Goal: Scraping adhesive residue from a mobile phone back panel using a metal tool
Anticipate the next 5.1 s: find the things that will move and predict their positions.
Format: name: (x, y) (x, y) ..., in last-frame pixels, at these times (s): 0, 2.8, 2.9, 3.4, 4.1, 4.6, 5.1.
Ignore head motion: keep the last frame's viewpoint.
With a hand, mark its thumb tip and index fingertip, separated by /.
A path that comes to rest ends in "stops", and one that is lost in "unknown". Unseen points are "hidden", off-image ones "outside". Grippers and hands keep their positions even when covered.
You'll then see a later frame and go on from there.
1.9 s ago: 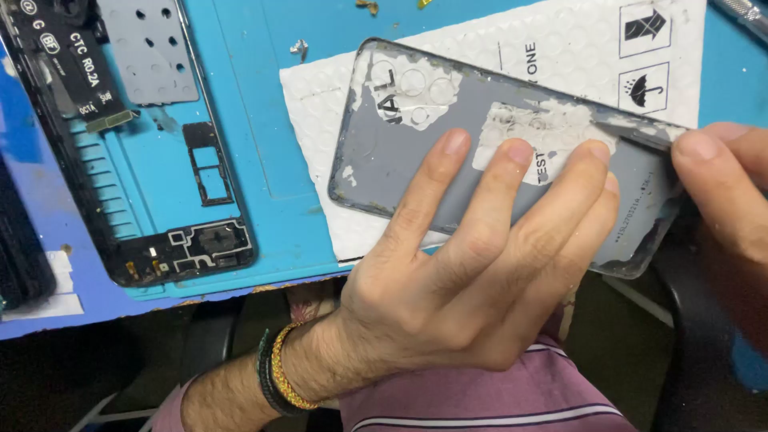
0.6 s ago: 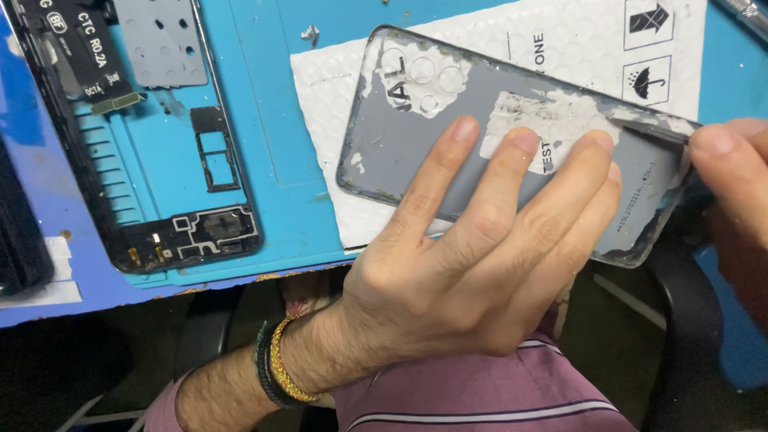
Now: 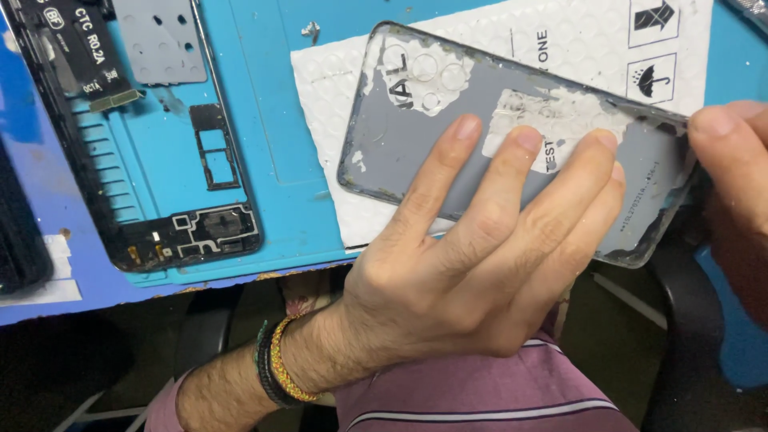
gray phone back panel: (516, 144) (547, 158) (538, 158) (608, 197) (549, 191) (540, 200) (537, 198)
pointed metal scalpel: (686, 122) hidden outside outside (766, 161) (710, 208) (697, 207)
left hand: (602, 203)/(611, 168) (603, 288)/(716, 137) (506, 307)/(603, 162) (552, 254)/(574, 206) (494, 269)/(541, 193) (497, 254)/(522, 208) (489, 249)/(504, 235)

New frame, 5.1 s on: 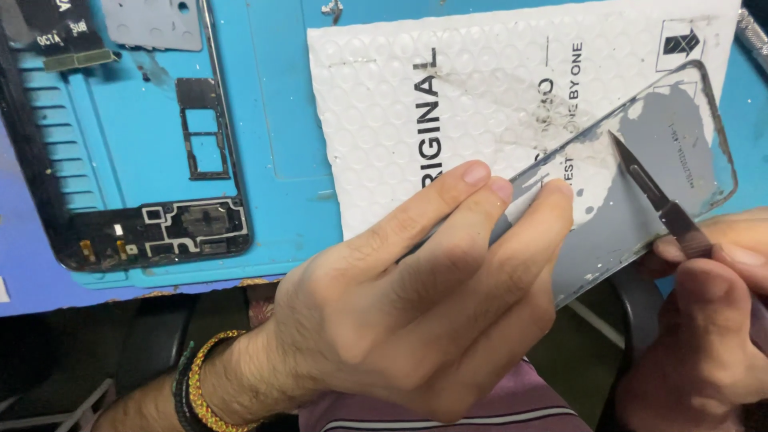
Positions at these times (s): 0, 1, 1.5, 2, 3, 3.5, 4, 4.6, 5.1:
gray phone back panel: (576, 216) (574, 212) (578, 218) (576, 217) (569, 217) (590, 213) (622, 161) (560, 190) (542, 193)
pointed metal scalpel: (686, 233) (643, 224) (663, 243) (662, 236) (668, 228) outside outside outside outside
flat-tipped metal spatula tool: (755, 42) (755, 42) (755, 42) (755, 42) (755, 42) (755, 42) (755, 42) (755, 42) outside
left hand: (531, 268)/(527, 252) (515, 261)/(511, 262) (527, 279)/(541, 241) (523, 278)/(537, 243) (514, 283)/(535, 239) (593, 425)/(561, 216) (590, 245)/(619, 210) (682, 256)/(696, 203) (699, 286)/(706, 259)
right hand: (720, 269)/(712, 256) (566, 236)/(591, 217) (687, 275)/(702, 259) (691, 270)/(700, 256) (693, 278)/(705, 289) unknown

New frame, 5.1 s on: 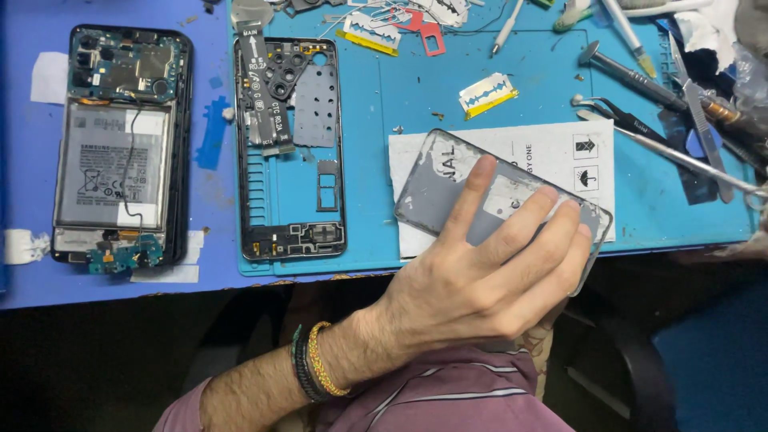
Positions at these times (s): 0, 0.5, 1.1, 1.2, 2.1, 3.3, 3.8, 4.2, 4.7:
gray phone back panel: (504, 211) (505, 216) (499, 199) (497, 197) (485, 194) (490, 194) stops
flat-tipped metal spatula tool: (678, 163) (714, 169) (583, 168) (571, 161) (516, 168) (533, 170) (537, 173) (515, 172) (511, 171)
left hand: (573, 245)/(577, 236) (549, 254)/(551, 246) (547, 229)/(545, 226) (542, 238)/(538, 238) (532, 240)/(525, 247) (536, 234)/(530, 242) (533, 232)/(528, 245) (530, 236)/(526, 251) (537, 242)/(531, 256)

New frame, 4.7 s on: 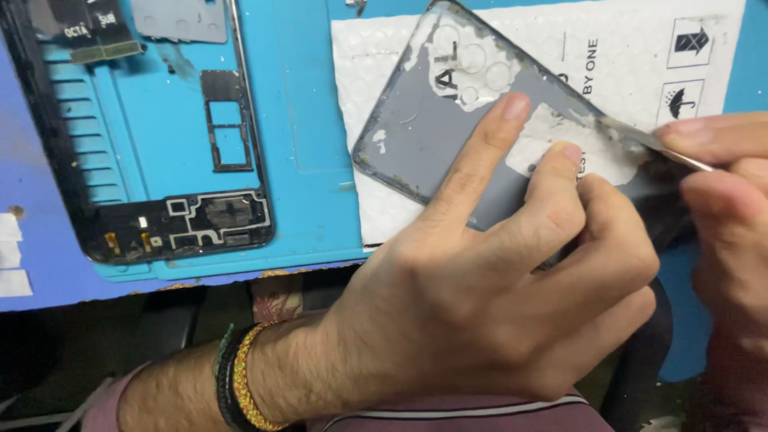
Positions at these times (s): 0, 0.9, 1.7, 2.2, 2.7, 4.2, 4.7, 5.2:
flat-tipped metal spatula tool: (710, 169) (694, 189) (689, 187) (693, 180) (696, 177) (697, 176) (698, 180) (703, 171)
left hand: (618, 259)/(584, 260) (621, 259)/(589, 250) (629, 253)/(598, 246) (634, 260)/(592, 257) (632, 261)/(592, 255) (616, 259)/(583, 251) (611, 261)/(585, 253) (611, 256)/(577, 257)
right hand: (723, 186)/(709, 180) (707, 203)/(698, 208) (697, 202)/(694, 201) (692, 193)/(684, 197) (689, 196)/(705, 196) (706, 180)/(683, 189) (704, 180)/(681, 190) (712, 172)/(685, 184)

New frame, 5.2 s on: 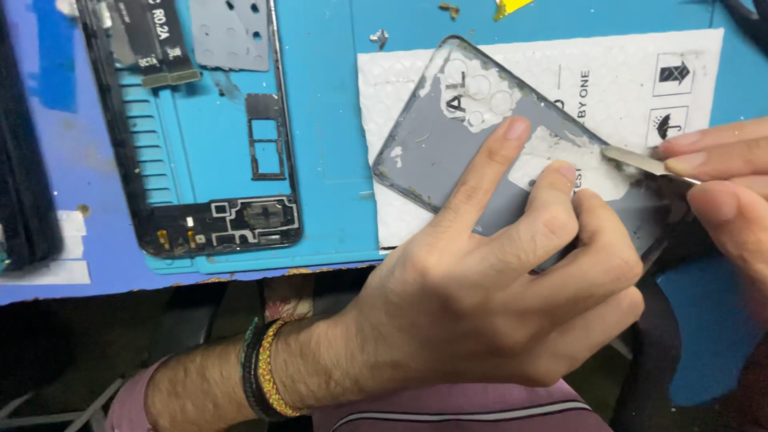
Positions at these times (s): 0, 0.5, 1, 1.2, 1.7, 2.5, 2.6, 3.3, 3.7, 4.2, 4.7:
gray phone back panel: (530, 170) (533, 169) (536, 184) (546, 189) (542, 195) (533, 191) stops
flat-tipped metal spatula tool: (701, 184) (698, 176) (720, 146) (725, 144) (733, 145) (706, 160) (708, 158) (701, 161) (687, 159) (682, 155) (671, 152)
left hand: (600, 253)/(574, 257) (600, 257)/(578, 255) (587, 279)/(600, 238) (582, 289)/(601, 236) (586, 250)/(595, 233) (569, 276)/(591, 212) (569, 273)/(588, 215) (572, 263)/(589, 211) stops
right hand: (709, 185)/(685, 196) (697, 180)/(672, 179) (677, 167)/(604, 167) (749, 128)/(678, 145) (728, 135)/(683, 138) (707, 142)/(693, 151) (710, 142)/(697, 152) (696, 143)/(662, 146) (679, 143)/(671, 151) (681, 143)/(668, 154) (688, 156)/(700, 152)

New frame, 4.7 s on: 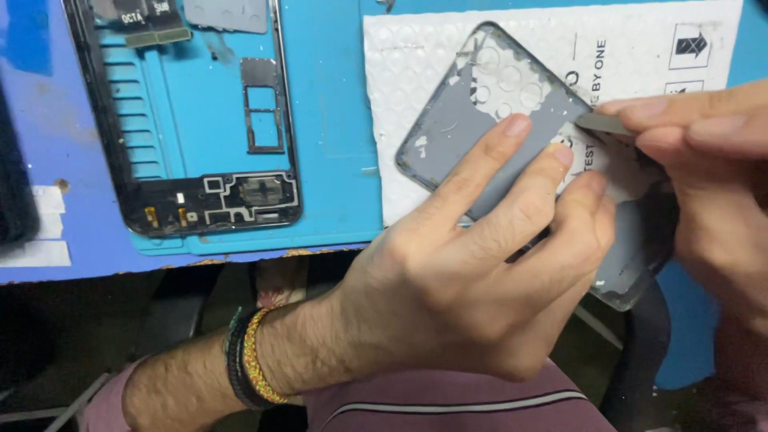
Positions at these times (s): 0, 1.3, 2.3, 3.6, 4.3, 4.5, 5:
gray phone back panel: (546, 166) (542, 163) (542, 162) (543, 170) (534, 166) stops
flat-tipped metal spatula tool: (674, 134) (676, 136) (680, 151) (692, 153) (687, 150) (668, 133) (666, 133)
left hand: (590, 238)/(601, 188) (588, 235)/(601, 190) (588, 232)/(600, 187) (583, 239)/(594, 190) (570, 243)/(592, 190) (567, 250)/(592, 193) (566, 255)/(593, 191)
right hand: (691, 139)/(704, 134) (679, 139)/(661, 138) (690, 141)/(662, 153) (693, 143)/(698, 141) (691, 148)/(682, 158) (681, 135)/(688, 140) (682, 143)/(688, 146)

